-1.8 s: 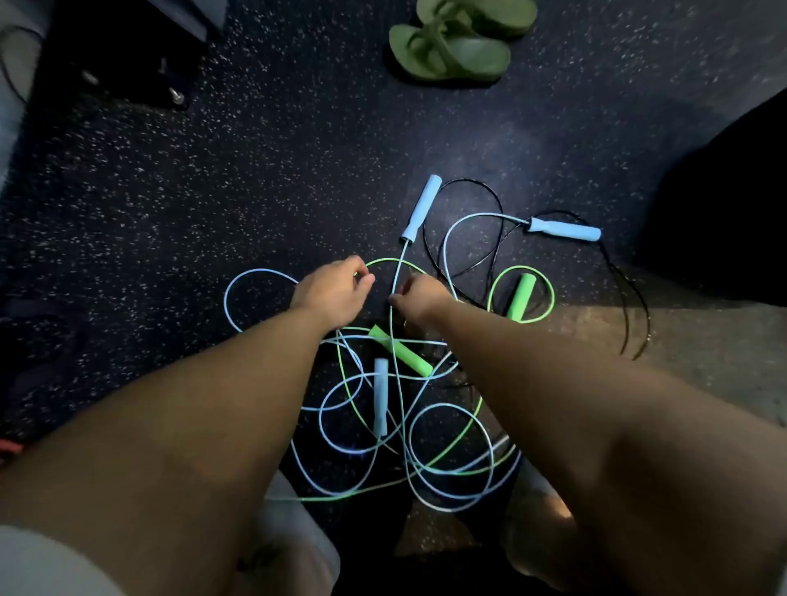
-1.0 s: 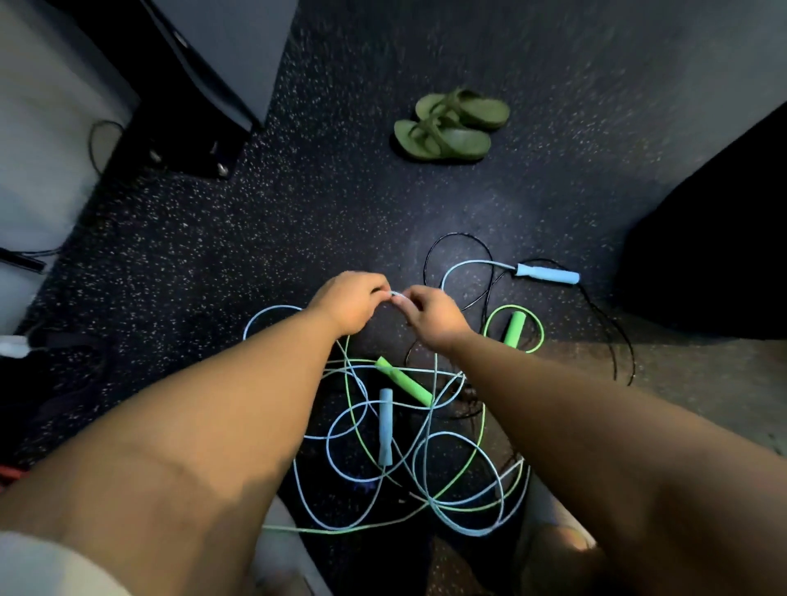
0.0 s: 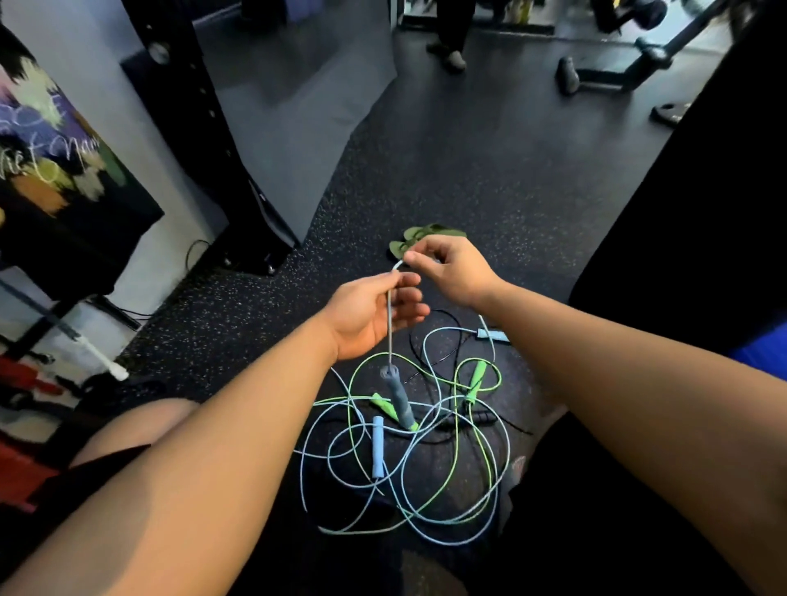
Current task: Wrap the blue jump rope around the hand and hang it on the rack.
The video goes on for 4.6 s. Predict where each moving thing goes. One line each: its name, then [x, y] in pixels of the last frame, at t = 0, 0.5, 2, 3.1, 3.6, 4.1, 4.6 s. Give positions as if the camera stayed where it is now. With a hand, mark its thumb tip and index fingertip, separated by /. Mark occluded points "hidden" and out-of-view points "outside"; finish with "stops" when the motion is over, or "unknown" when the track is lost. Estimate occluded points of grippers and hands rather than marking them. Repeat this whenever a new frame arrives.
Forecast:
light blue jump rope: [400, 369] [393, 308] [406, 314] [403, 314] [400, 278] [379, 273] [404, 296]
left hand: [398, 272]/[417, 279] [361, 221]/[385, 204] [392, 243]/[410, 238] [403, 247]/[430, 285] [369, 221]/[417, 237] [327, 201]/[402, 243] [381, 214]/[433, 301]
right hand: [407, 256]/[409, 262] [404, 260]/[399, 271] [421, 261]/[426, 278] [407, 261]/[422, 264] [420, 269]/[425, 289] [399, 287]/[410, 295] [414, 265]/[426, 259]

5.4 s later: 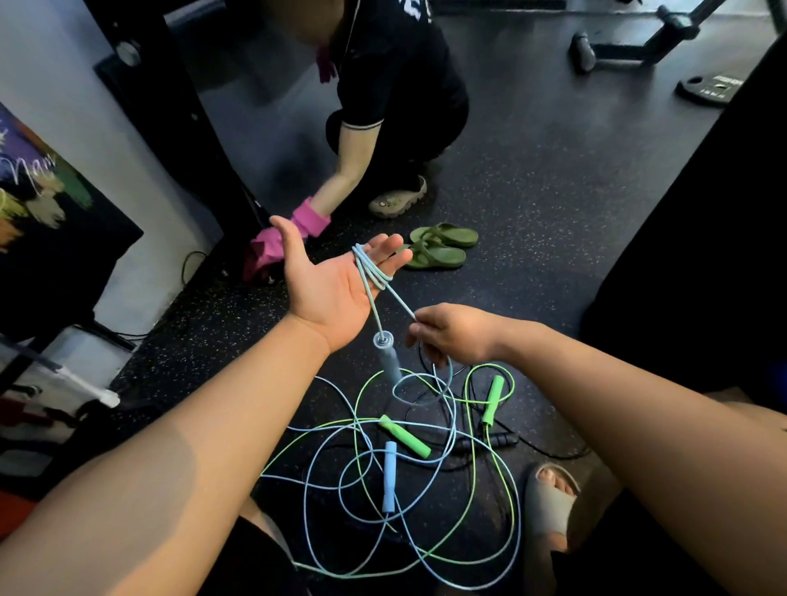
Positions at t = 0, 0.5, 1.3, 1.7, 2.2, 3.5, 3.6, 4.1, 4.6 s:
light blue jump rope: [381, 289] [391, 313] [390, 288] [375, 283] [396, 307] [368, 294] [381, 304] [410, 328] [375, 272]
left hand: [279, 214]/[391, 238] [352, 231]/[427, 308] [294, 210]/[405, 254] [294, 216]/[394, 244] [372, 245]/[432, 315] [321, 225]/[393, 269] [351, 230]/[415, 300] [355, 225]/[418, 320] [271, 213]/[383, 227]
right hand: [411, 326]/[414, 343] [400, 312]/[414, 317] [419, 292]/[426, 315] [403, 316]/[408, 337] [393, 318]/[412, 336] [403, 318]/[417, 333] [400, 314]/[415, 323] [418, 284]/[442, 294] [413, 321]/[417, 340]

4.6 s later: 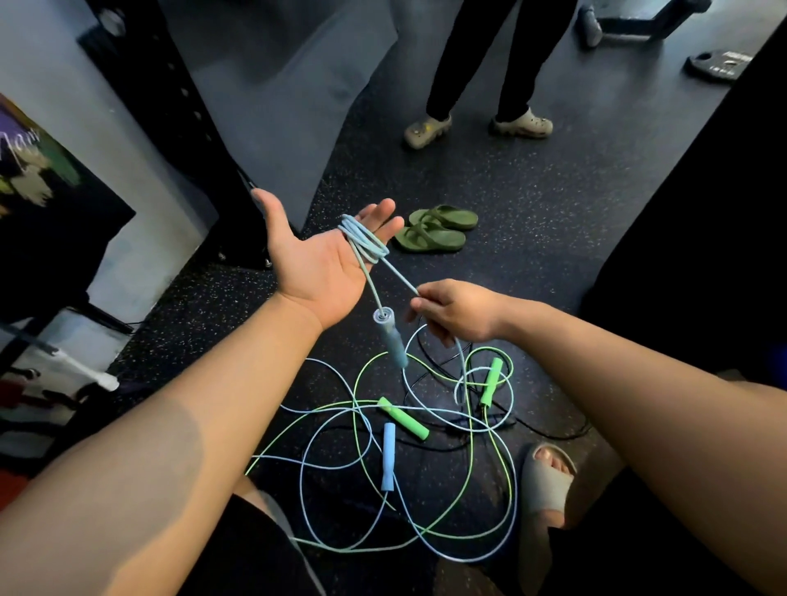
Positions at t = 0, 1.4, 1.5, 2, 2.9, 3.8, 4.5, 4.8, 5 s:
light blue jump rope: [371, 251] [374, 250] [364, 248] [387, 300] [337, 230] [400, 280] [354, 256] [384, 304] [397, 313]
left hand: [263, 188]/[380, 204] [275, 183]/[387, 216] [271, 183]/[375, 213] [359, 214]/[418, 314] [231, 175]/[340, 183] [317, 189]/[414, 276] [302, 191]/[377, 242] [362, 207]/[412, 319] [362, 199]/[416, 316]
right hand: [411, 301]/[414, 321] [410, 312]/[420, 332] [410, 318]/[415, 337] [407, 279]/[419, 287] [408, 307]/[407, 318] [418, 252]/[434, 274] [392, 296]/[404, 305] [390, 293]/[412, 284] [398, 274]/[430, 279]

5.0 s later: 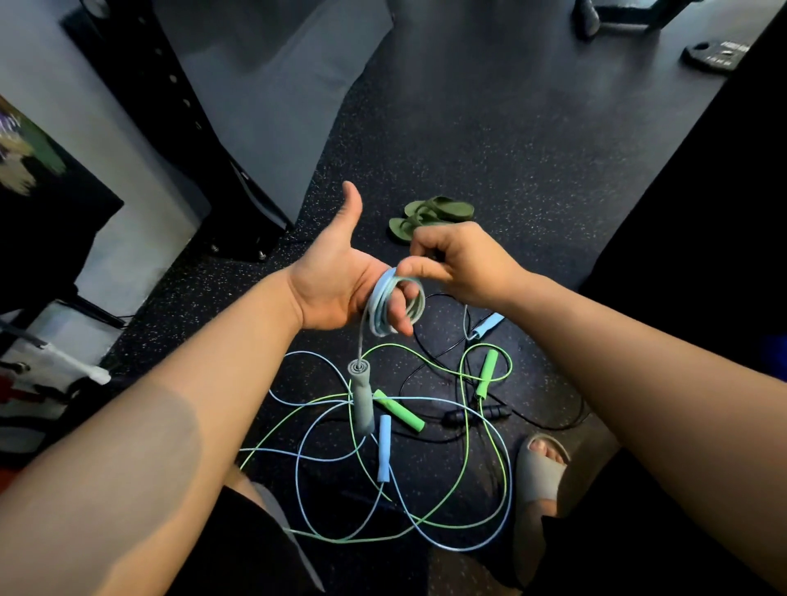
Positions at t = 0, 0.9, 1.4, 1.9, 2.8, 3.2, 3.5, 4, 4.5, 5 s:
light blue jump rope: [391, 304] [352, 241] [398, 299] [354, 228] [379, 295] [385, 270] [381, 269] [375, 267] [315, 258] [73, 308]
left hand: [355, 186]/[411, 306] [297, 177]/[376, 222] [355, 193]/[412, 303] [238, 161]/[363, 190] [353, 197]/[408, 310] [295, 173]/[392, 261] [295, 176]/[387, 259] [301, 175]/[379, 258] [230, 172]/[317, 251] [35, 318]/[62, 274]
right hand: [393, 263]/[425, 268] [396, 284]/[400, 295] [401, 263]/[432, 270] [408, 297]/[413, 311] [394, 269]/[415, 278] [402, 239]/[409, 275] [405, 237]/[392, 277] [400, 235]/[378, 268] [322, 237]/[312, 255] [91, 275]/[74, 274]

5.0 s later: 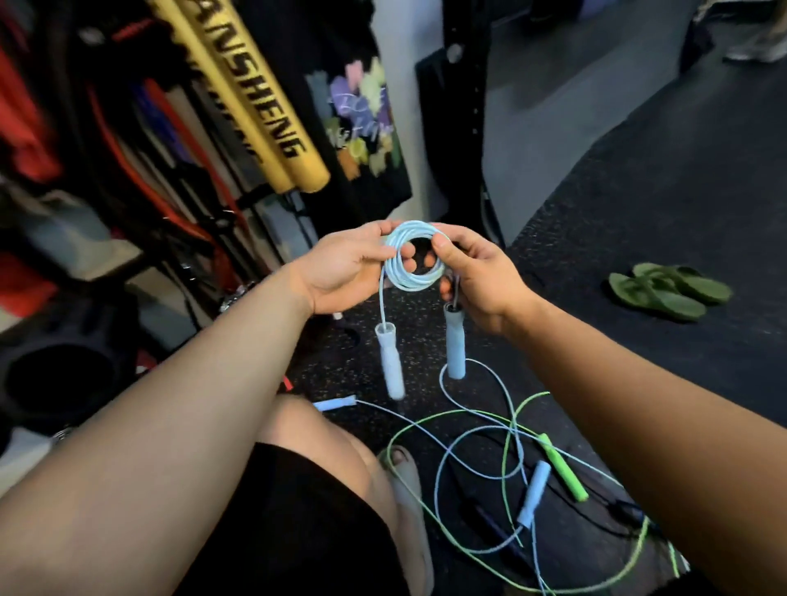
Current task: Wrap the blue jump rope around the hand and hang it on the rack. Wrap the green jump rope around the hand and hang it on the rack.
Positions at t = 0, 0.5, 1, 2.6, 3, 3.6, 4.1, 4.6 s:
light blue jump rope: [413, 258] [322, 305] [299, 326] [292, 324] [281, 316] [277, 322] [279, 312] [274, 319]
left hand: [397, 257]/[415, 234] [292, 307]/[298, 285] [269, 324]/[269, 308] [269, 311]/[266, 305] unknown
right hand: [435, 240]/[420, 236] [317, 287]/[309, 287] [290, 302]/[286, 301] [283, 300]/[281, 299] [272, 296]/[277, 295] [267, 297]/[268, 294] [290, 304]/[287, 306] [361, 331]/[364, 337]

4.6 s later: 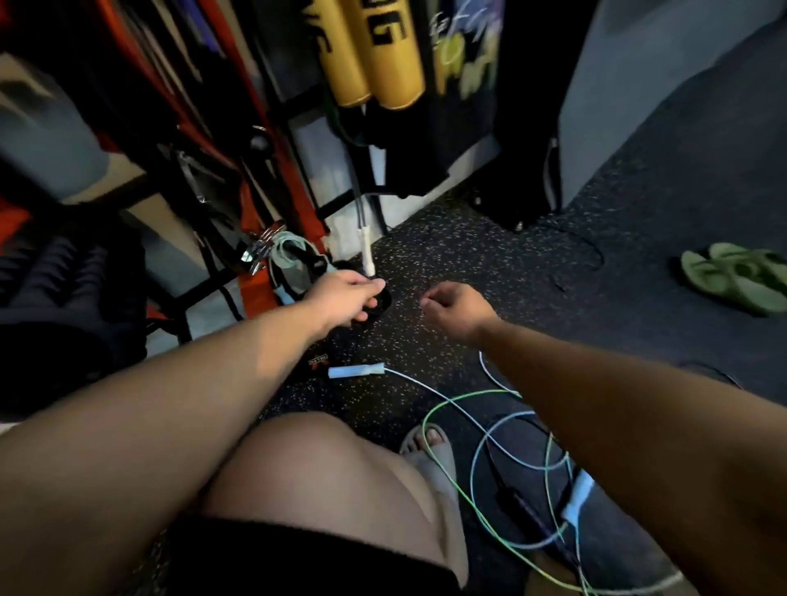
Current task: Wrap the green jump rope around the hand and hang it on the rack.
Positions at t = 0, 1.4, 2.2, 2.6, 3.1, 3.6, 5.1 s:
light blue jump rope: [498, 442] [549, 462] [584, 449] [664, 476] outside outside outside
left hand: [383, 280]/[378, 290] [568, 492]/[563, 499] [606, 442]/[606, 425] [692, 391]/[690, 384] outside outside outside
right hand: [421, 302]/[424, 309] [550, 526]/[571, 551] [608, 450]/[598, 458] outside/[783, 419] outside outside outside

